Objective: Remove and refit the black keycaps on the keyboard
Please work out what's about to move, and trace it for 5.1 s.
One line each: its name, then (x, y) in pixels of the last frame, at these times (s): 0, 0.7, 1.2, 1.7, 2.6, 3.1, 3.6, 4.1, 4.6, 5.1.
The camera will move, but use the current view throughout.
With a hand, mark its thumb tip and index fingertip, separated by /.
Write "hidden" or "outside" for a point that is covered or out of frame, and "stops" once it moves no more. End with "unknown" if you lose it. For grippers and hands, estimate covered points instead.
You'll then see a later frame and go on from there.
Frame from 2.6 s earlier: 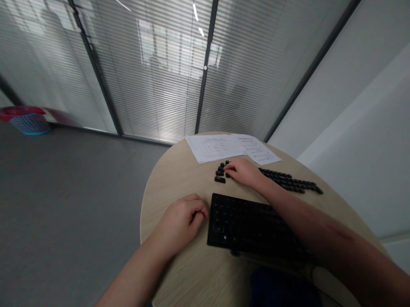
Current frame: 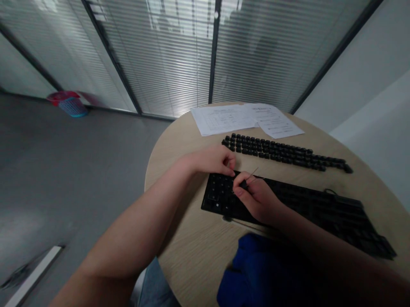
wire keycap puller with dark handle: (245, 182) (245, 187) (240, 188) (244, 187) (261, 159) (266, 161) (273, 167) (271, 161) hidden hidden
small black keycap: hidden hidden hidden hidden (239, 165) (230, 157) (235, 148) (240, 151) (236, 155) (232, 153)
left hand: (232, 174)/(231, 174) (227, 180)/(227, 177) (226, 179)/(226, 177) (225, 180)/(225, 177) (242, 170)/(246, 164) (236, 164)/(236, 159) (243, 154)/(245, 149) (242, 154)/(244, 147) (205, 118)/(206, 128) (205, 120)/(207, 130)
right hand: (232, 189)/(235, 192) (227, 197)/(231, 198) (223, 199)/(228, 200) (225, 197)/(228, 199) (265, 147)/(259, 159) (267, 150)/(262, 161) (262, 158)/(257, 151) (247, 158)/(247, 151) (238, 161)/(236, 156) (232, 157)/(231, 153)

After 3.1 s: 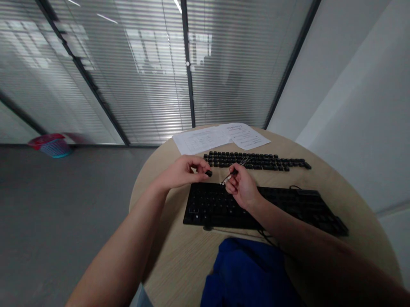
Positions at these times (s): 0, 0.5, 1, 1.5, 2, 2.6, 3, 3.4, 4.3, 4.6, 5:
wire keycap puller with dark handle: (234, 171) (235, 175) (235, 171) hidden hidden hidden hidden hidden (251, 164) (250, 164) (248, 162)
small black keycap: (209, 173) (211, 164) (216, 167) (218, 171) (215, 170) (213, 170) stops
left hand: (208, 179)/(209, 174) (211, 169)/(213, 165) (211, 169)/(212, 163) (182, 145)/(185, 152) (183, 146)/(187, 153) (184, 146)/(186, 155) (186, 148)/(187, 156) (196, 165)/(197, 166) (200, 173)/(193, 172) stops
right hand: (232, 163)/(232, 172) (225, 169)/(222, 165) (216, 171)/(216, 166) (216, 175)/(215, 172) (212, 173)/(212, 170) (212, 171)/(210, 167) (210, 172)/(209, 170) (211, 172)/(211, 170) (254, 146)/(240, 161) (252, 150)/(242, 160) (248, 149)/(241, 159)

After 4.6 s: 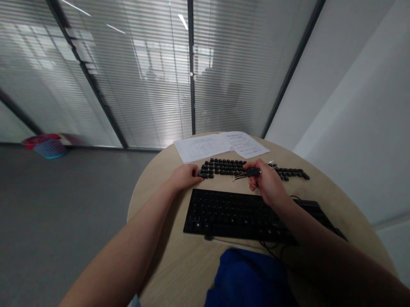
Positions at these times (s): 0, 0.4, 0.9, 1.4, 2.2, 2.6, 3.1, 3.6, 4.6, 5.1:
wire keycap puller with dark handle: (253, 172) (251, 170) (227, 201) (227, 201) (228, 205) (226, 207) (231, 205) (232, 200) (243, 187) (240, 189)
small black keycap: hidden hidden hidden hidden hidden hidden hidden (217, 208) (217, 177) (224, 177)
left hand: (201, 179)/(194, 178) (202, 178)/(195, 178) (214, 185)/(204, 187) (222, 191)/(217, 193) (225, 191)/(217, 194) (225, 190)/(217, 194) (225, 190)/(217, 194) (224, 188)/(219, 191) (217, 183)/(216, 178) (222, 181)/(226, 176)
right hand: (255, 158)/(244, 168) (251, 158)/(244, 167) (222, 191)/(226, 199) (219, 201)/(222, 209) (215, 213)/(220, 216) (213, 214)/(219, 218) (216, 212)/(221, 217) (233, 190)/(232, 200) (246, 171)/(242, 185) (230, 179)/(229, 177)

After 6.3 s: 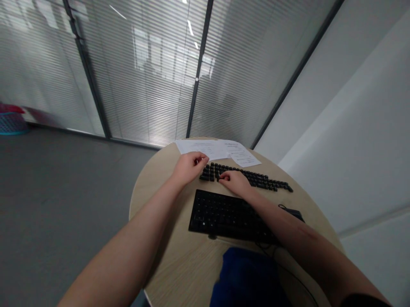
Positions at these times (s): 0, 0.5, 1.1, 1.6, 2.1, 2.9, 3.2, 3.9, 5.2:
wire keycap puller with dark handle: hidden hidden hidden hidden (248, 179) (239, 203) (238, 206) stops
left hand: (207, 159)/(208, 162) (210, 161)/(210, 164) (211, 161)/(210, 165) (211, 161)/(210, 166) (209, 161)/(206, 168) (220, 190)/(208, 191) (221, 204)/(211, 200) (217, 213)/(216, 210) (218, 214)/(215, 211)
right hand: (220, 181)/(220, 179) (218, 182)/(218, 179) (218, 182)/(217, 179) (218, 182)/(217, 179) (242, 167)/(231, 174) (242, 196)/(236, 202) (235, 199)/(234, 207) (231, 206)/(231, 212) (231, 211)/(231, 213)

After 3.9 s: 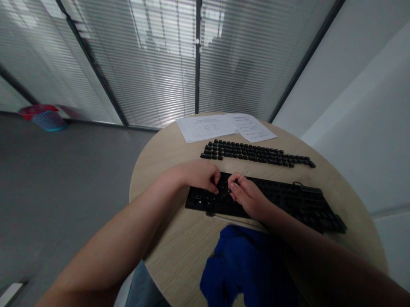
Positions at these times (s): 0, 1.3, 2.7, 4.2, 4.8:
wire keycap puller with dark handle: (234, 185) (237, 186) (249, 171) hidden hidden
left hand: (215, 192)/(214, 189) (216, 192)/(213, 189) (225, 170)/(224, 166) (222, 157)/(230, 144) (197, 130)/(200, 118)
right hand: (229, 185)/(229, 191) (227, 190)/(228, 192) (249, 163)/(248, 169) (230, 160)/(231, 159) (227, 160)/(227, 159)

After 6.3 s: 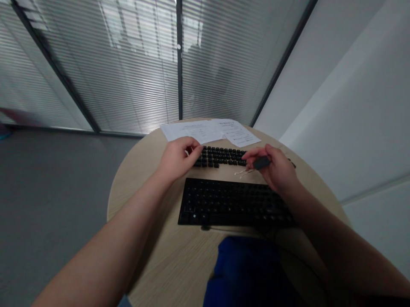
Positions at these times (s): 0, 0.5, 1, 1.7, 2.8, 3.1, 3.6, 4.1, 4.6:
wire keycap puller with dark handle: (261, 163) (247, 193) (242, 185) (244, 190) (240, 201) (240, 200) (247, 180) (250, 173) (252, 177)
small black keycap: hidden hidden hidden hidden hidden hidden (232, 194) (236, 184) (229, 172)
left hand: (201, 148)/(197, 154) (221, 183)/(210, 189) (225, 186)/(216, 189) (230, 183)/(228, 183) (226, 186)/(227, 185) (225, 185)/(226, 185) (228, 179)/(227, 182) (234, 186)/(237, 185) (227, 175)/(229, 172)
right hand: (262, 139)/(243, 158) (250, 200)/(242, 195) (244, 173)/(237, 187) (236, 192)/(235, 202) (226, 208)/(231, 214) (228, 206)/(232, 213) (250, 168)/(243, 181) (253, 160)/(247, 171) (252, 167)/(249, 177)

